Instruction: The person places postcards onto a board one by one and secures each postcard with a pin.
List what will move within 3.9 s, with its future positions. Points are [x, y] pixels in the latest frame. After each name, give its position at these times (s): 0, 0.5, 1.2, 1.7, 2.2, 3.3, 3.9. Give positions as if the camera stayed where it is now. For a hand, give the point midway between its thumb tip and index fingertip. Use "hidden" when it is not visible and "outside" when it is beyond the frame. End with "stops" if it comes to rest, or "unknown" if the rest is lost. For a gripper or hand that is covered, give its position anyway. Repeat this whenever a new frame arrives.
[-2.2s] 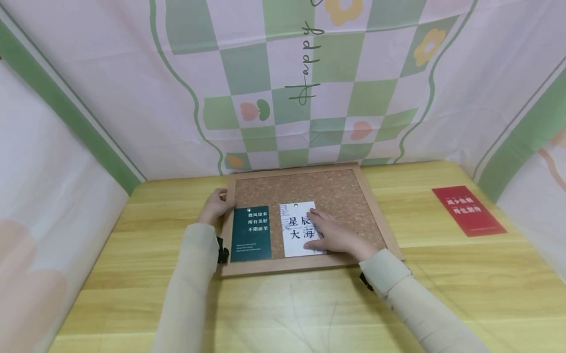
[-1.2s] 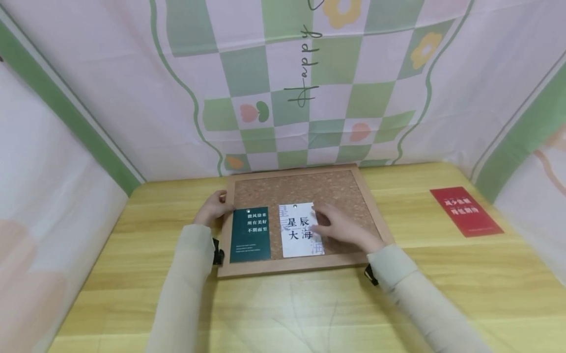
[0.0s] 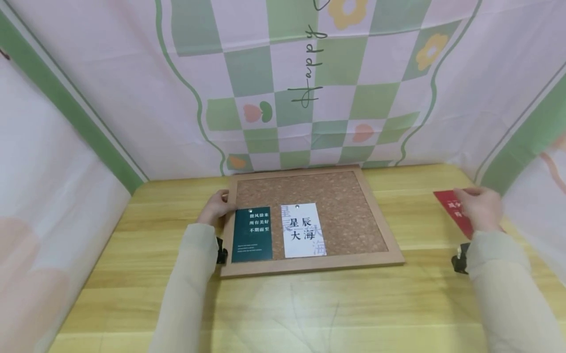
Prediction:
right hand: [473, 190] [491, 208] [494, 222] stops

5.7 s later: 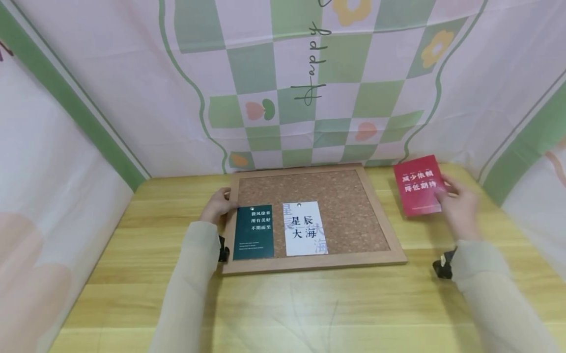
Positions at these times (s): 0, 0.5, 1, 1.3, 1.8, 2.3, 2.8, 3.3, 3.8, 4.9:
red postcard with white text: [421, 185] [397, 184] [372, 195] [363, 203] [359, 213] [359, 219] [358, 222] stops
right hand: [450, 182] [424, 182] [398, 192] [387, 201] [382, 211] [382, 217] [379, 215] [377, 218] [378, 218] [373, 222]

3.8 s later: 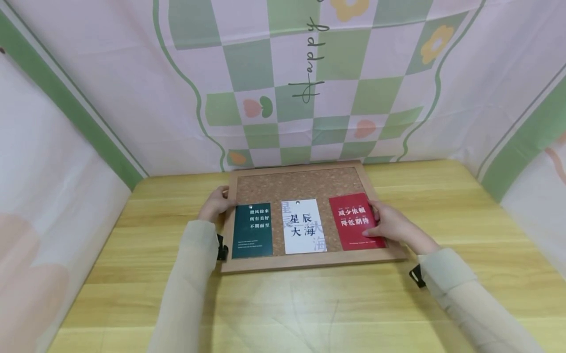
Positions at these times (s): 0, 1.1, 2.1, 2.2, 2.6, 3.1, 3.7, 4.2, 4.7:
left hand: [244, 193] [244, 194] [245, 194] [245, 194] [240, 192] [214, 192] [207, 196] [219, 199] [225, 200]
right hand: [377, 216] [372, 220] [368, 223] stops

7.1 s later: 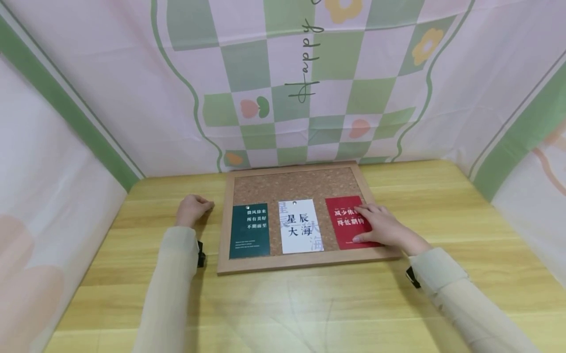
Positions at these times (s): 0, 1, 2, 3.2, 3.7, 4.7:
small metal pin: hidden hidden hidden [283, 178] [313, 187] [334, 196]
left hand: [223, 205] [225, 205] [225, 205] [294, 179] [324, 188] [346, 197]

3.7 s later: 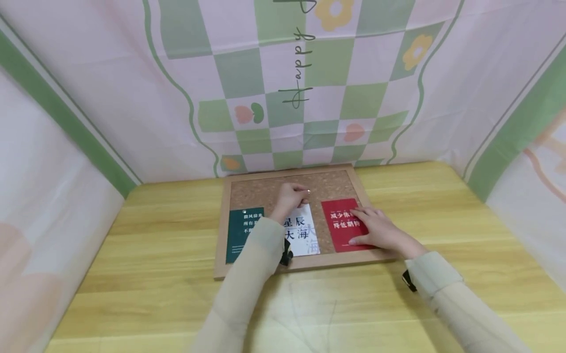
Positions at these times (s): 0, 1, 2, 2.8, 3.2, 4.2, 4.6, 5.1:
small metal pin: [309, 190] [330, 199] [337, 201] stops
left hand: [320, 191] [342, 199] [347, 201] stops

